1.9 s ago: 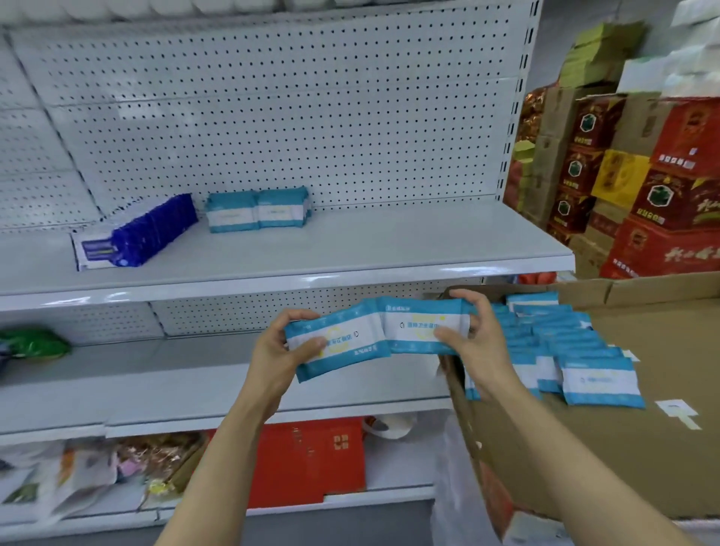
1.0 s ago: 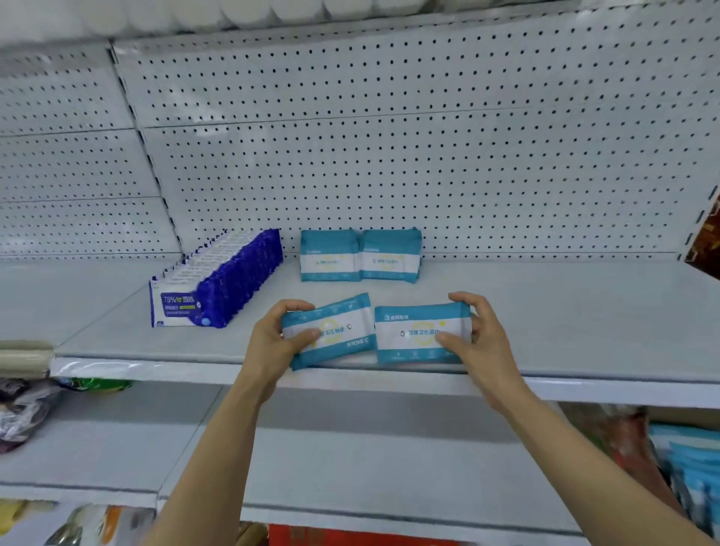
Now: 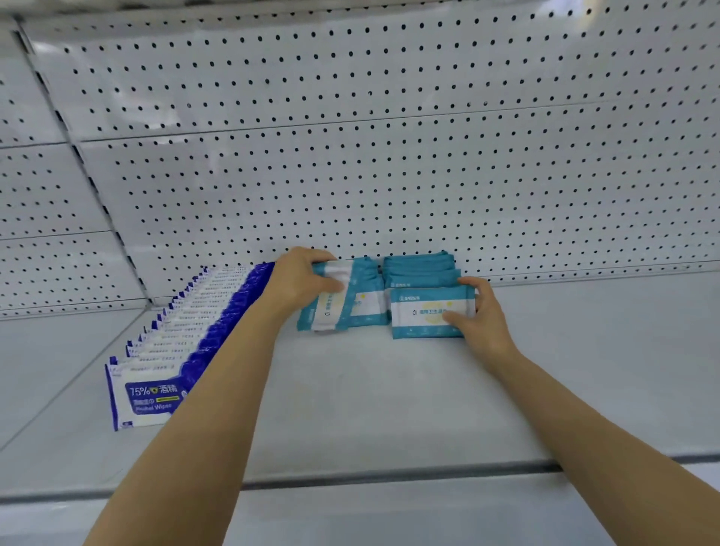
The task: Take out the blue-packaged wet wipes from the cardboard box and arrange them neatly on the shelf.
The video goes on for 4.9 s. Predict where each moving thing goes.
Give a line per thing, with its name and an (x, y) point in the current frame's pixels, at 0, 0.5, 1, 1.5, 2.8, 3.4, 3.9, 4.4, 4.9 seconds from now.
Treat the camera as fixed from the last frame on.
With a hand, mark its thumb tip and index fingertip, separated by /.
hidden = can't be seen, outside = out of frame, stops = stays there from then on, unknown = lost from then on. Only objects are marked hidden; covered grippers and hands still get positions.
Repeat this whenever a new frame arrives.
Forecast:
teal wet wipes pack: (332, 295) (361, 312) (357, 309) (357, 305) (349, 303) stops
left hand: (341, 288)/(340, 274) (372, 309)/(391, 280) (353, 335)/(345, 294) (361, 313)/(348, 274) (404, 359)/(392, 332) (587, 512)/(582, 474) outside outside outside
right hand: (445, 314)/(458, 282) (440, 311)/(454, 283) (442, 315)/(445, 284) (431, 330)/(429, 280) (481, 352)/(483, 320) (709, 544)/(695, 490) outside outside outside

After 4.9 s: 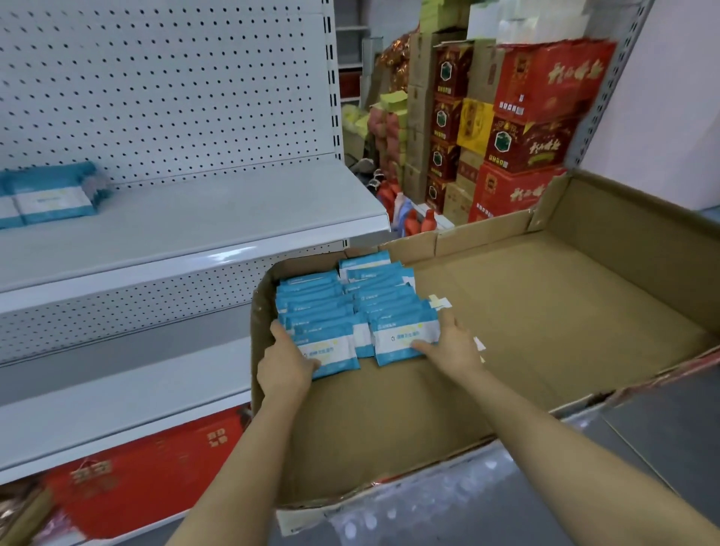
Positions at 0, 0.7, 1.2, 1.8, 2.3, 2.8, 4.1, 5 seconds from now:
teal wet wipes pack: (326, 351) (307, 320) (159, 326) outside outside outside outside outside
teal wet wipes pack: (406, 337) (412, 324) (274, 308) (60, 322) (33, 252) (54, 222) (65, 207) (59, 204)
left hand: (319, 361)/(284, 331) (299, 330)/(274, 296) (148, 347)/(114, 308) outside outside outside outside (8, 238)/outside
right hand: (412, 342)/(438, 318) (420, 329)/(436, 298) (280, 315)/(287, 270) (59, 331)/(57, 281) (32, 254)/(32, 214) (59, 221)/(51, 187) (77, 224)/(51, 184) (41, 228)/(52, 208)

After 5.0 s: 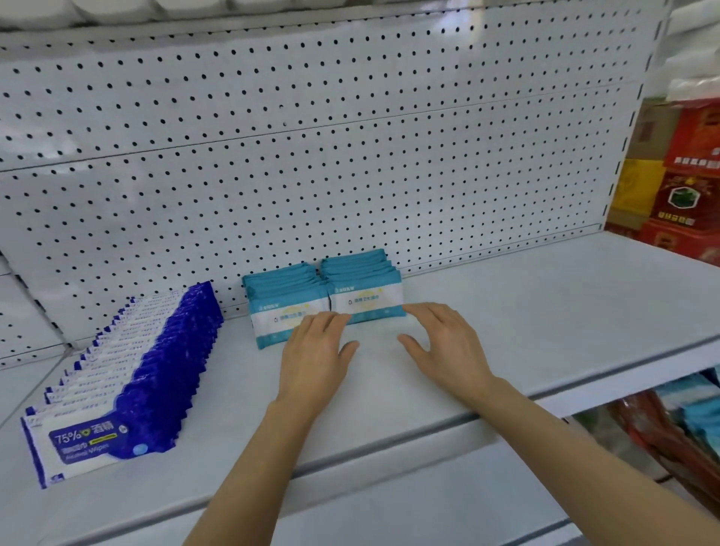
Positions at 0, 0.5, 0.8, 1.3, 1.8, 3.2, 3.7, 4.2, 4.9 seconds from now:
teal wet wipes pack: outside outside outside outside outside outside (552, 505) (387, 431) (290, 334)
teal wet wipes pack: outside outside outside outside outside outside (717, 467) (514, 408) (374, 318)
left hand: (351, 345)/(342, 322) (521, 404)/(511, 389) (634, 450)/(622, 435) outside outside outside (561, 524)/(547, 491) (383, 439)/(376, 415) (276, 332)/(273, 312)
right hand: (403, 336)/(407, 309) (589, 402)/(581, 371) (706, 476)/(697, 439) outside outside outside outside (535, 413)/(554, 348) (389, 320)/(395, 284)

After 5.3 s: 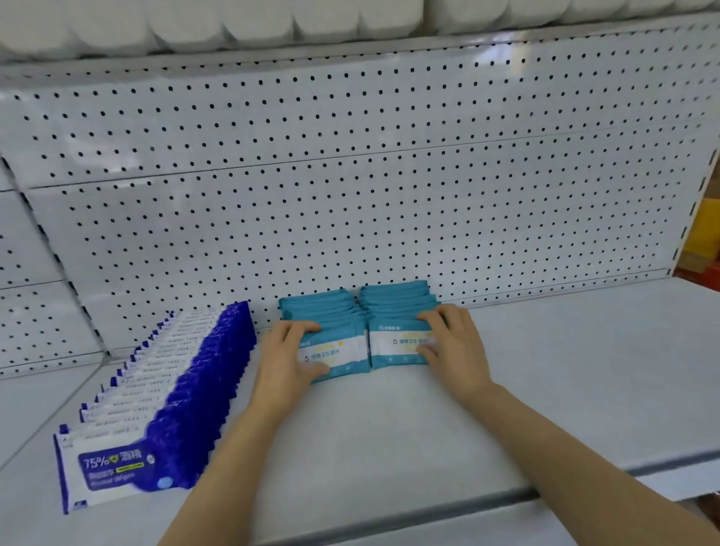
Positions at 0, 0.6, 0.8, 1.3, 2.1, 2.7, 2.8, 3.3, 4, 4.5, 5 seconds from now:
left hand: (325, 365)/(318, 328) (326, 379)/(315, 323) (326, 374)/(314, 324) (370, 392)/(364, 364) outside outside outside outside outside outside outside
right hand: (424, 352)/(423, 320) (420, 365)/(417, 316) (415, 360)/(419, 315) (435, 380)/(441, 353) outside outside outside outside outside outside outside

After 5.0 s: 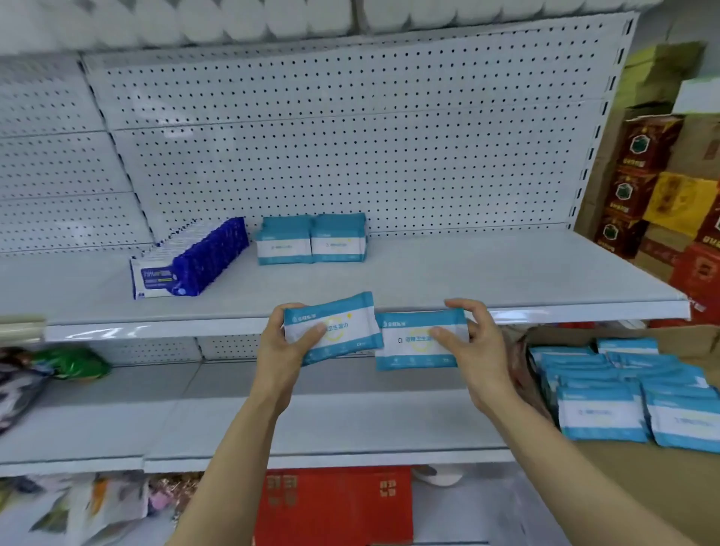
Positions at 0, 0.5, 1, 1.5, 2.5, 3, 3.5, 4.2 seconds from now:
teal wet wipes pack: (333, 328) (292, 280) (278, 257) (286, 251) stops
teal wet wipes pack: (422, 339) (365, 282) (350, 262) (335, 253) (337, 251) stops
left hand: (324, 324)/(310, 310) (284, 279)/(273, 267) (273, 253)/(266, 240) (287, 254)/(286, 234) (290, 267)/(287, 229) (313, 275)/(312, 254) (387, 307)/(389, 283) (581, 423)/(586, 392)
right hand: (432, 329)/(445, 304) (373, 274)/(382, 254) (358, 252)/(367, 236) (344, 250)/(348, 235) (341, 267)/(340, 233) (343, 266)/(356, 255) (428, 320)/(439, 303) (670, 471)/(686, 440)

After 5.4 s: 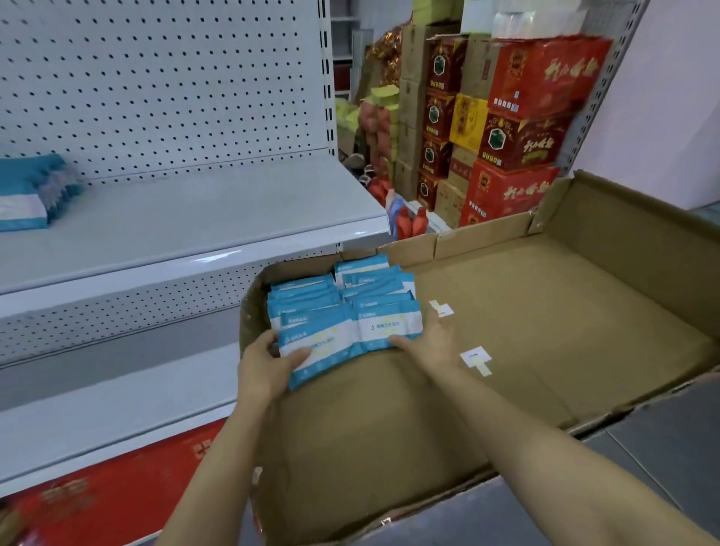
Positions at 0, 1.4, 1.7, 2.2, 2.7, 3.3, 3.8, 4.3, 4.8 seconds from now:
teal wet wipes pack: (319, 344) (102, 351) outside outside outside outside outside outside outside
teal wet wipes pack: (389, 325) (254, 316) (132, 339) outside outside outside (4, 216) (1, 216) outside
left hand: (308, 349)/(295, 336) (73, 359)/(41, 322) outside outside outside outside outside outside outside
right hand: (387, 336)/(422, 310) (258, 322)/(277, 270) (136, 348)/(153, 289) outside outside (4, 217)/(9, 182) (18, 245)/outside (25, 245)/outside outside/(6, 199)

